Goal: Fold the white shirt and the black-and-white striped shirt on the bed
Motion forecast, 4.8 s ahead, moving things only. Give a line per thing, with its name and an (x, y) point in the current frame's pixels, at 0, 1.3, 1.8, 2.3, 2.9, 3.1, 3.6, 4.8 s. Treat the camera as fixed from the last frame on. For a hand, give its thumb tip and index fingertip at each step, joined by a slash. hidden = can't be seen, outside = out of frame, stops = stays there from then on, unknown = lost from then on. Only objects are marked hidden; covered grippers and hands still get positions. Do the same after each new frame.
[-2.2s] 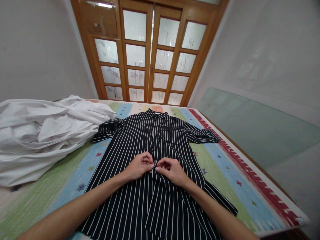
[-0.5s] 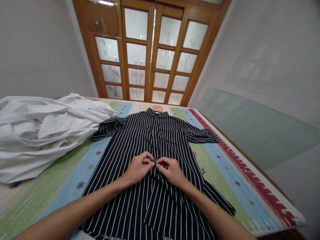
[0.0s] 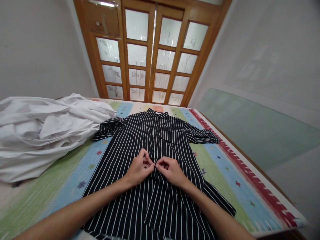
left hand: (154, 165)/(148, 160) (146, 194)/(153, 188) (145, 194)/(155, 186) (151, 195)/(161, 193) (157, 193)/(157, 194) (156, 195)/(156, 195) (157, 196)/(153, 191) (158, 194)/(152, 188)
right hand: (157, 165)/(156, 167) (158, 225)/(152, 221) outside/(157, 230) (164, 193)/(167, 197) (163, 190)/(164, 191) (160, 189)/(161, 191) (159, 186)/(163, 189) (154, 195)/(157, 195)

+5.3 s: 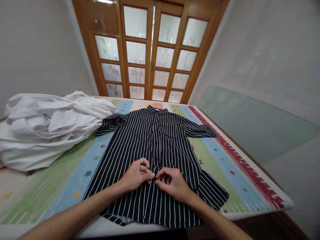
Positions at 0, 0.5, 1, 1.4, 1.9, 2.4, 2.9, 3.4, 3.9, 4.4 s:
left hand: (157, 176)/(148, 169) (155, 177)/(147, 170) (129, 156)/(127, 153) (113, 153)/(109, 157) (110, 155)/(107, 158) (126, 141)/(124, 139) (133, 129)/(129, 124) (107, 119)/(105, 114) (111, 111)/(113, 109) (137, 129)/(149, 126)
right hand: (156, 183)/(156, 181) (157, 178)/(158, 181) (180, 162)/(180, 160) (194, 160)/(197, 165) (202, 165)/(210, 176) (193, 142)/(195, 143) (188, 132)/(194, 128) (179, 124)/(181, 121) (139, 129)/(140, 123) (162, 115)/(159, 113)

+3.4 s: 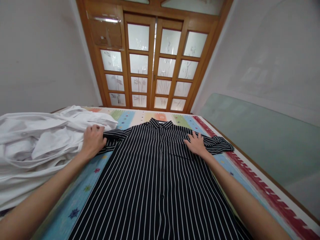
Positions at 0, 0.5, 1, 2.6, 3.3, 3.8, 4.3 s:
left hand: (105, 136)/(103, 130) (109, 128)/(112, 125) (138, 147)/(151, 143) (133, 128)/(132, 126) (130, 124)/(128, 122) unknown
right hand: (185, 140)/(188, 135) (140, 148)/(141, 139) (165, 131)/(163, 127) (158, 143)/(155, 136) (159, 139)/(160, 133) (163, 138)/(166, 132) (162, 139)/(161, 132)

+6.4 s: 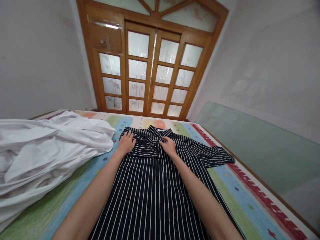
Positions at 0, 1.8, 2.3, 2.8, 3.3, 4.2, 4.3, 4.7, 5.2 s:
left hand: (135, 139)/(132, 134) (133, 140)/(132, 141) (133, 141)/(132, 140) (133, 141)/(132, 141) (133, 141)/(132, 141) (133, 141)/(132, 140) (134, 141)/(132, 138) (139, 143)/(135, 137) (139, 143)/(135, 137)
right hand: (161, 142)/(160, 138) (221, 153)/(229, 152) (241, 158)/(249, 156) unknown

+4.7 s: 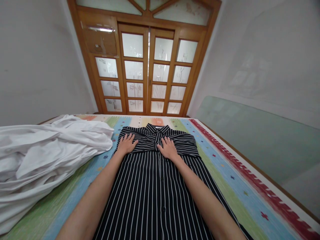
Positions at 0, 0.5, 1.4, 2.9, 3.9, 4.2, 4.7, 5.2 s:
left hand: (137, 141)/(134, 135) (137, 141)/(133, 135) (137, 141)/(134, 136) (142, 132)/(139, 132) (139, 131)/(135, 133) (138, 131)/(135, 132) (137, 132)/(136, 134) (136, 134)/(136, 132)
right hand: (158, 145)/(162, 139) (157, 146)/(160, 140) (170, 135)/(172, 133) (170, 136)/(171, 136) (173, 136)/(176, 135) (172, 136)/(176, 134) (178, 136)/(181, 137) (176, 136)/(178, 137)

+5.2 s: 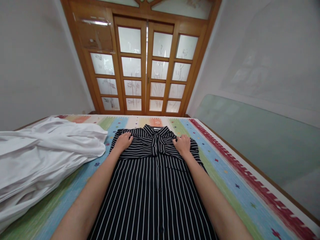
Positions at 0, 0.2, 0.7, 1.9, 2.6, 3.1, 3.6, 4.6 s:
black-and-white striped shirt: (157, 177) (157, 176) (158, 177) (157, 176) (156, 178) (156, 178) (156, 178) (156, 185)
left hand: (132, 137)/(132, 134) (132, 137)/(132, 134) (132, 137)/(132, 134) (133, 136)/(132, 132) (145, 135)/(144, 134) (131, 167)/(131, 155) (125, 172)/(126, 159) (98, 197)/(94, 197)
right hand: (176, 139)/(178, 139) (175, 139)/(176, 140) (175, 135)/(176, 135) (182, 133)/(184, 132) (167, 134)/(167, 131) (176, 181)/(171, 165) (184, 181)/(182, 165) (225, 191)/(224, 195)

